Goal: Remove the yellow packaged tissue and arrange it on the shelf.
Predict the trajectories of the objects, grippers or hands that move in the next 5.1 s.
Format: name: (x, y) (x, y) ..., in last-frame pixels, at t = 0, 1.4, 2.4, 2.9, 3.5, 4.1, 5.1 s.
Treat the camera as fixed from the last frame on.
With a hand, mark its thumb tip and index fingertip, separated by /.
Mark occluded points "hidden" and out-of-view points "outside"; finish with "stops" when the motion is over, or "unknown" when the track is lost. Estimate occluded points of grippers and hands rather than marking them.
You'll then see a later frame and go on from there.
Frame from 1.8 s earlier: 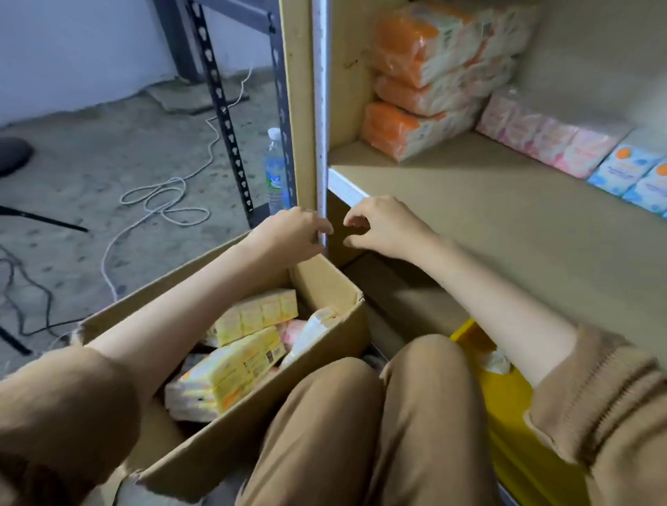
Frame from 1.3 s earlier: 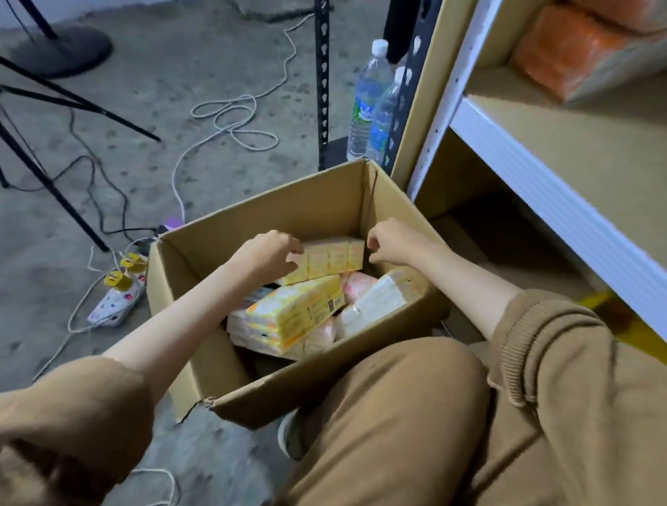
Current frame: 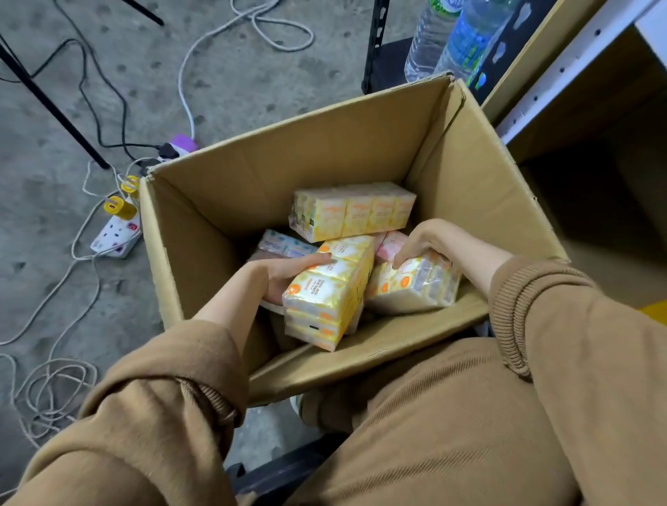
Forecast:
yellow tissue multipack with orange dots: (328, 290) (304, 280) (344, 80) outside outside outside outside
yellow tissue multipack with orange dots: (414, 284) (415, 292) outside hidden hidden hidden hidden
left hand: (338, 265)/(331, 291) (318, 285)/(295, 262) (327, 146)/outside unknown
right hand: (396, 264)/(424, 250) (392, 293)/(408, 256) outside unknown

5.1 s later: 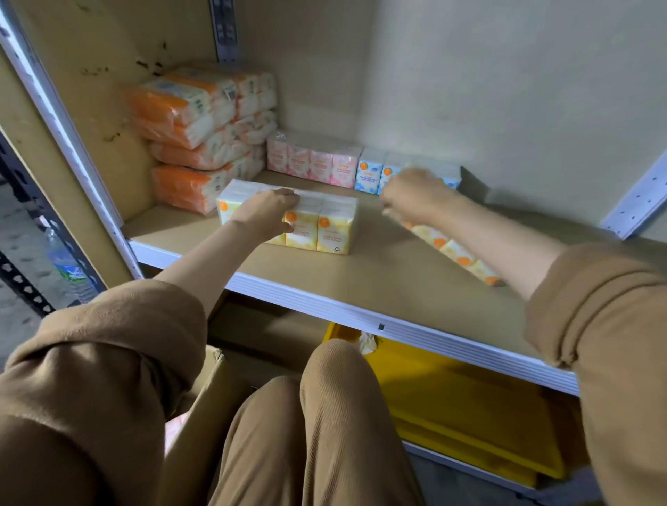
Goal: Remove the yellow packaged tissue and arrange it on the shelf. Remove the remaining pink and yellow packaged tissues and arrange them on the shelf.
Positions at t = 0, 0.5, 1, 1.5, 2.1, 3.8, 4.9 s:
yellow tissue multipack with orange dots: (289, 216) (287, 216) (288, 217) (297, 193) (301, 173) hidden hidden
yellow tissue multipack with orange dots: (448, 244) (434, 222) (431, 240) (418, 214) (408, 194) hidden hidden
left hand: (290, 224)/(294, 194) (290, 225)/(294, 196) (278, 228)/(280, 201) (290, 204)/(292, 178) (295, 178)/(300, 154) outside outside
right hand: (391, 205)/(390, 203) (505, 203)/(507, 196) (423, 251)/(423, 219) (403, 221)/(407, 193) (394, 197)/(398, 175) (43, 455)/(40, 435) (126, 433)/(101, 416)

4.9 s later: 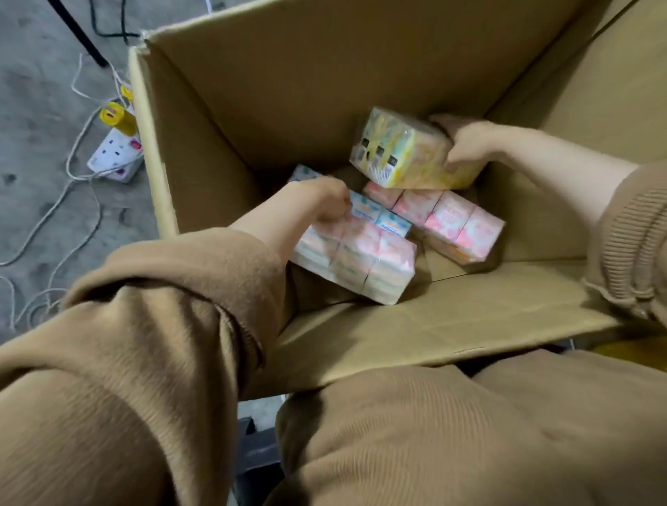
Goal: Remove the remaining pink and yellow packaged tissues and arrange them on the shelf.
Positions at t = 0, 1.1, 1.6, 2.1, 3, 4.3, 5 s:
yellow floral tissue multipack: (417, 153) (442, 182) (430, 222) (437, 220) (437, 203) hidden hidden
left hand: (342, 207)/(340, 206) (358, 266)/(341, 236) (357, 268)/(351, 235) (356, 263)/(350, 228) (355, 261)/(351, 225) outside unknown
right hand: (435, 166)/(427, 119) (429, 196)/(447, 158) (408, 238)/(411, 223) (421, 218)/(432, 215) (427, 202)/(437, 177) unknown

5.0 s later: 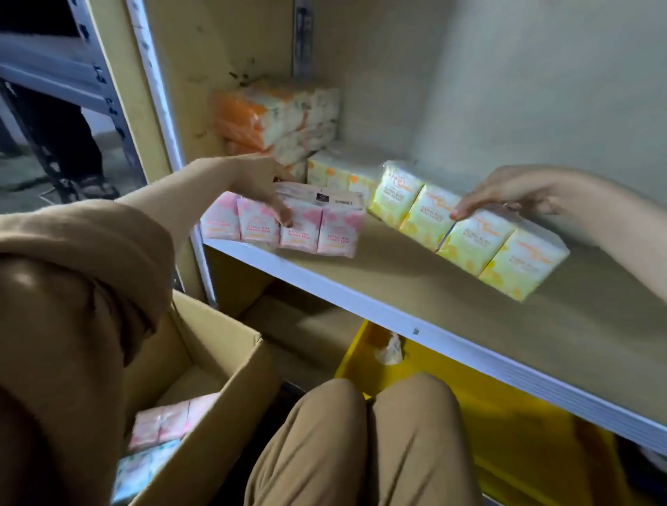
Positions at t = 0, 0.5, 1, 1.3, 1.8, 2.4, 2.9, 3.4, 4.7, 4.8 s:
yellow floral tissue multipack: (467, 230) (511, 257) (500, 267) (497, 268) (498, 267) (497, 268) (494, 269) (488, 261) (457, 227) (457, 228)
pink tissue multipack: (271, 263) (353, 212) (355, 217) (356, 216) (357, 212) (375, 181) (327, 216) (330, 212) (343, 194) (342, 194)
right hand: (451, 218)/(467, 215) (493, 257)/(524, 241) (484, 273)/(496, 253) (484, 272)/(486, 238) (486, 271)/(484, 244) (486, 269)/(479, 232) (483, 272)/(478, 235) (457, 264)/(465, 230) (433, 234)/(438, 204) (433, 233)/(438, 205)

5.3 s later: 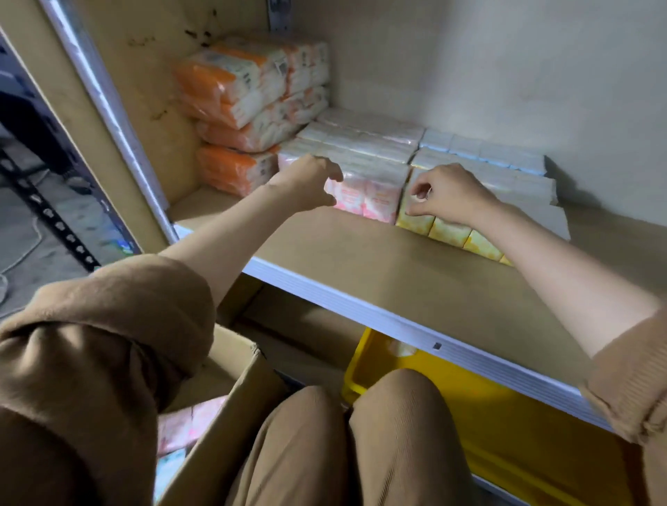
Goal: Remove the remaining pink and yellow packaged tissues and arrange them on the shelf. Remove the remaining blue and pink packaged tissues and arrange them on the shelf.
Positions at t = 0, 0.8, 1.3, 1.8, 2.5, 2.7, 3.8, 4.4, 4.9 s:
blue tissue multipack: (167, 469) (167, 469) (167, 469) (159, 493) outside outside (60, 469) (113, 296) (284, 223)
pink floral tissue multipack: (191, 423) (191, 423) (191, 423) (191, 427) (192, 449) (191, 446) (158, 363) (301, 220) (499, 220)
left hand: (332, 195)/(339, 172) (69, 460)/(70, 440) outside/(77, 487) (111, 493)/(105, 481) outside outside outside/(20, 471) (82, 328)/(82, 276) (293, 244)/(289, 185)
right hand: (407, 209)/(412, 194) (127, 420)/(127, 402) (168, 434)/(169, 426) (197, 424)/(206, 413) (187, 457)/(200, 437) (187, 455)/(199, 439) (142, 376)/(169, 357) (280, 219)/(295, 204) (478, 218)/(514, 207)

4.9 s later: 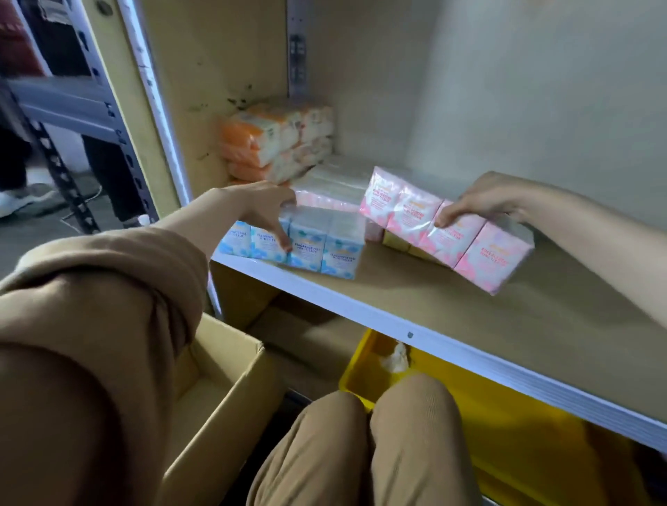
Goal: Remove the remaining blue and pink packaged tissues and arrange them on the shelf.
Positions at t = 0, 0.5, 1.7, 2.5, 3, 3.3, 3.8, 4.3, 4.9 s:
blue tissue multipack: (292, 239) (329, 237) (326, 223) (322, 224) (323, 224) (317, 222) stops
pink floral tissue multipack: (446, 230) (476, 257) (447, 263) (441, 261) (441, 260) (433, 258) stops
left hand: (298, 250)/(297, 209) (327, 238)/(328, 212) (325, 234)/(339, 210) (316, 229)/(335, 212) (318, 228)/(332, 209) (307, 222)/(326, 207) (332, 202)/(336, 193) (358, 194)/(360, 196) (353, 196)/(353, 194)
right hand: (431, 229)/(458, 221) (468, 260)/(488, 254) (446, 268)/(445, 244) (439, 267)/(448, 246) (451, 262)/(444, 246) (439, 255)/(432, 239) (424, 225)/(434, 216) (418, 221)/(423, 213) (411, 217)/(414, 213)

